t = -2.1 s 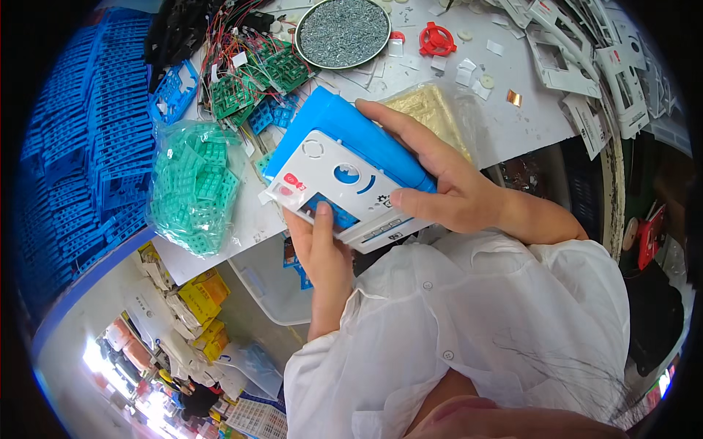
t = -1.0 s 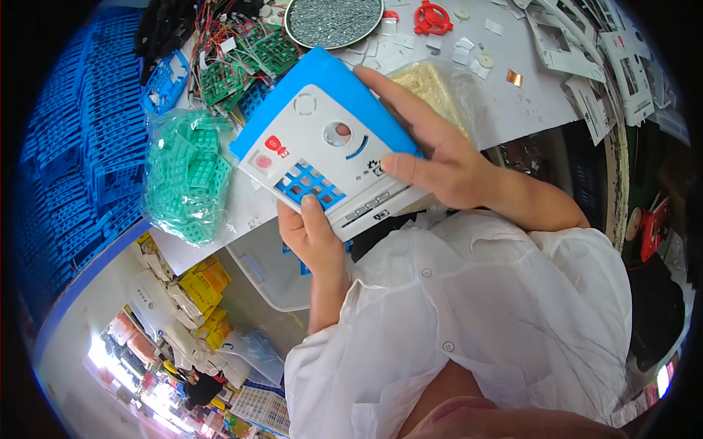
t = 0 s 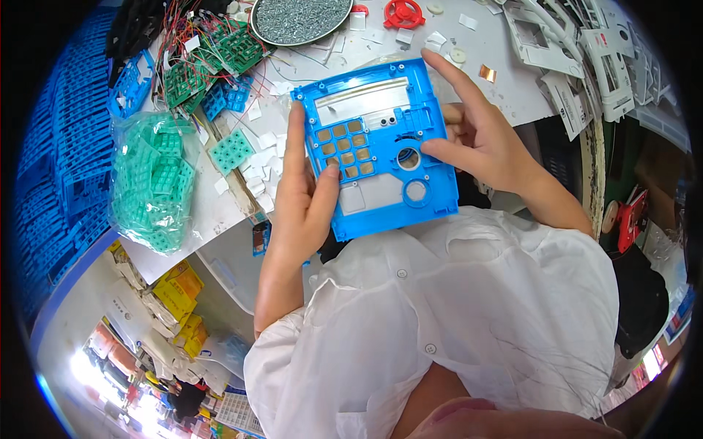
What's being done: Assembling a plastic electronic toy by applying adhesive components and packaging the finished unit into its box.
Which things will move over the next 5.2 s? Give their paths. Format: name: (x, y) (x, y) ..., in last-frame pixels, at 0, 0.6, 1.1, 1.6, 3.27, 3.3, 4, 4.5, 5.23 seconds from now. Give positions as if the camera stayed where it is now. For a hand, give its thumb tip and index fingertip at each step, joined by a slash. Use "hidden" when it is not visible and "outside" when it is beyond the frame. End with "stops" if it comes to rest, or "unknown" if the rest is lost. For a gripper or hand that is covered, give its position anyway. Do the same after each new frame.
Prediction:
blue plastic toy panel: (376, 148) (368, 138) (366, 128) stops
left hand: (332, 166)/(296, 106) (337, 165)/(318, 123) (343, 166)/(357, 141) (348, 166)/(360, 139) (378, 175)/(395, 150) (378, 175)/(396, 150) (378, 178)/(396, 149) (381, 173)/(396, 144) (383, 175)/(399, 144)
right hand: (427, 147)/(419, 65) (409, 136)/(387, 86) (427, 59)/(414, 32) (442, 24)/(431, 7) (413, 130)/(423, 122) (416, 127)/(426, 120) (431, 163)/(411, 141) (433, 158)/(416, 137) (449, 132)/(438, 115)

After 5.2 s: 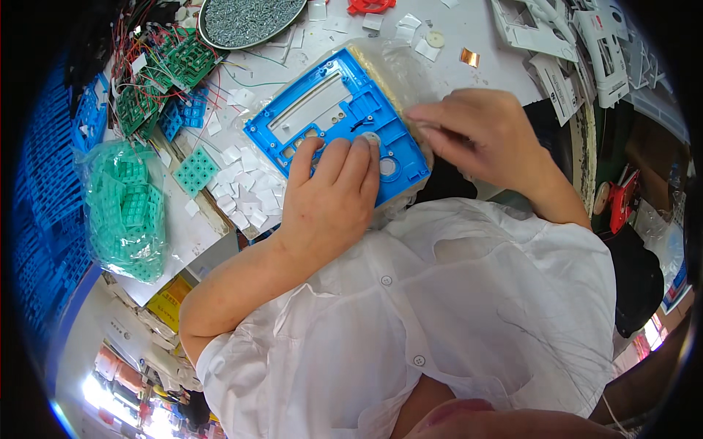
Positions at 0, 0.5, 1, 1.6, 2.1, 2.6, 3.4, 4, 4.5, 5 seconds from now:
gray electric screwdriver: hidden hidden hidden (617, 193) (600, 220) (564, 158) (539, 136) (504, 194) (509, 137) (535, 139)
left hand: (358, 181)/(373, 145) (252, 16)/(236, 13) (256, 3)/(243, 9) (378, 176)/(372, 171) (386, 190)/(373, 174) (386, 204)/(373, 151) (388, 196)/(373, 151) (392, 191)/(377, 157) (353, 196)/(350, 183) (341, 197)/(340, 186)

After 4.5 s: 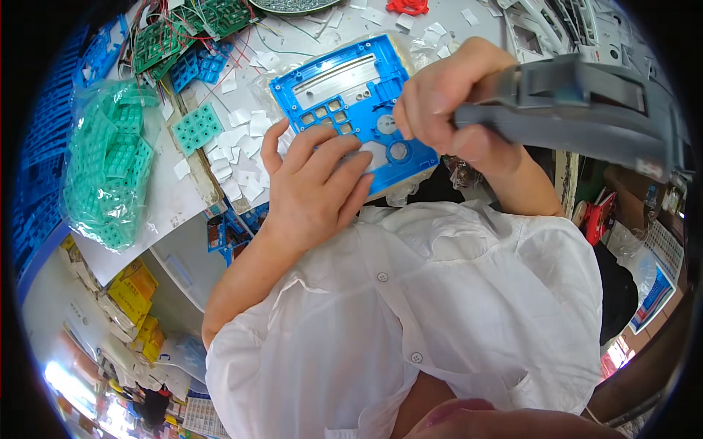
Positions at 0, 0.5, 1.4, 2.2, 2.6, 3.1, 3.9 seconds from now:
gray electric screwdriver: (549, 110) (573, 106) outside stops
green rubber keypad: (198, 128) (198, 128) (188, 129) (336, 184) (337, 117) (333, 134) hidden
left hand: (361, 177)/(363, 161) (350, 175)/(354, 162) (205, 155)/(184, 132) (309, 191)/(308, 187) (272, 171)/(250, 142) (302, 180)/(316, 164) (318, 185)/(328, 162)
right hand: (482, 170)/(444, 98) (520, 136)/(486, 75) unknown

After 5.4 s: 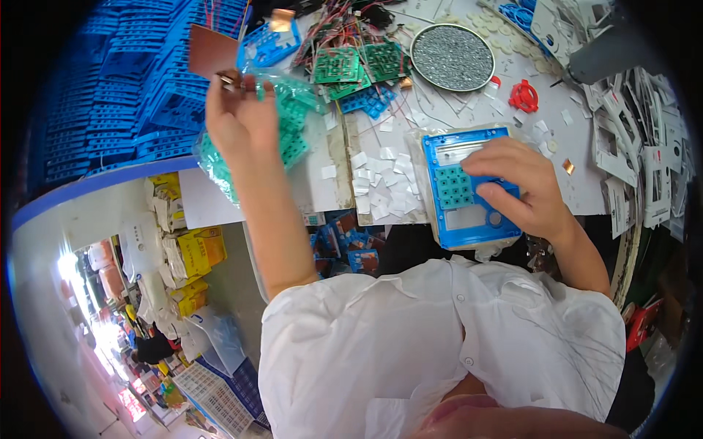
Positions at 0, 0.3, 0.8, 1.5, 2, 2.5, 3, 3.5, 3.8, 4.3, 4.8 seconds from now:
brown circuit board with wires: (214, 53) (372, 133) (393, 190) (342, 183) (346, 173) (348, 175) (338, 172) (345, 173) (391, 200) (456, 244) (443, 233)
left hand: (213, 81)/(222, 73) (378, 166)/(378, 146) (372, 194)/(376, 160) (319, 180)/(338, 157) (326, 166)/(339, 156) (309, 171)/(336, 152) (294, 180)/(327, 138) (306, 172)/(346, 141) (370, 198)/(397, 181) (449, 235)/(454, 225) (439, 226)/(443, 215)
right hand: (480, 192)/(473, 172) (407, 140)/(395, 124) (431, 167)/(437, 166) (417, 169)/(414, 159) (411, 191)/(409, 184) (400, 163)/(393, 163) (424, 170)/(377, 161) (481, 242)/(454, 223) (535, 245)/(526, 236) (486, 240)/(491, 240) (494, 248)/(496, 248)

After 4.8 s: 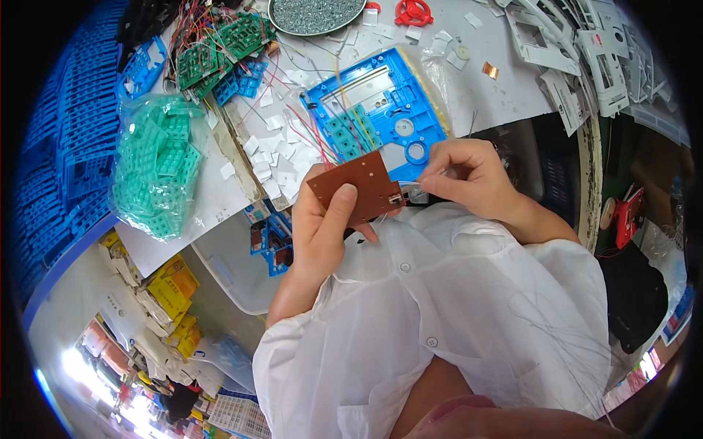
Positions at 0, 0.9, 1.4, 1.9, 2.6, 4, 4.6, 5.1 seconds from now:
gray electric screwdriver: hidden hidden hidden hidden hidden outside (532, 78) (528, 112)
brown circuit board with wires: (357, 190) (372, 130) (361, 131) (364, 131) (355, 129) stops
left hand: (346, 185)/(351, 170) (380, 241)/(358, 173) (383, 247)/(378, 181) (363, 237)/(360, 189) (376, 202)/(358, 153) outside/(296, 2) (369, 157)/(367, 150) (372, 167)/(369, 163)
right hand: (425, 187)/(428, 186) (378, 116)/(379, 106) (366, 115)/(371, 100) (366, 110)/(366, 93) (393, 184)/(365, 136) unknown

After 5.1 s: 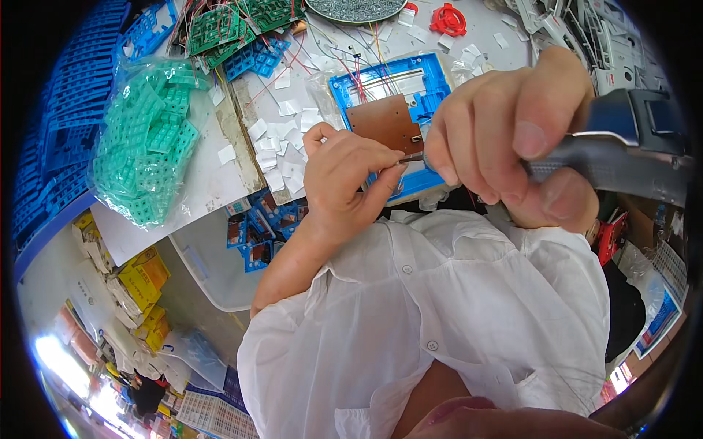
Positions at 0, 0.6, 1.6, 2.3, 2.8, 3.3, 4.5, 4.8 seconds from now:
gray electric screwdriver: (593, 151) (548, 122) (566, 150) (536, 91) (552, 71) (546, 101) (473, 76) (462, 52)
left hand: (397, 168)/(398, 163) (374, 157)/(379, 150) (392, 154)/(392, 152) outside outside (371, 149)/(370, 144) (384, 176)/(372, 155) (370, 169)/(369, 152)
right hand: (564, 215)/(532, 133) (451, 164)/(438, 126) (516, 212)/(482, 133) (419, 117)/(433, 92) (508, 111)/(460, 61) (527, 190)/(470, 106) (339, 137)/(359, 108) (326, 120)/(331, 85)

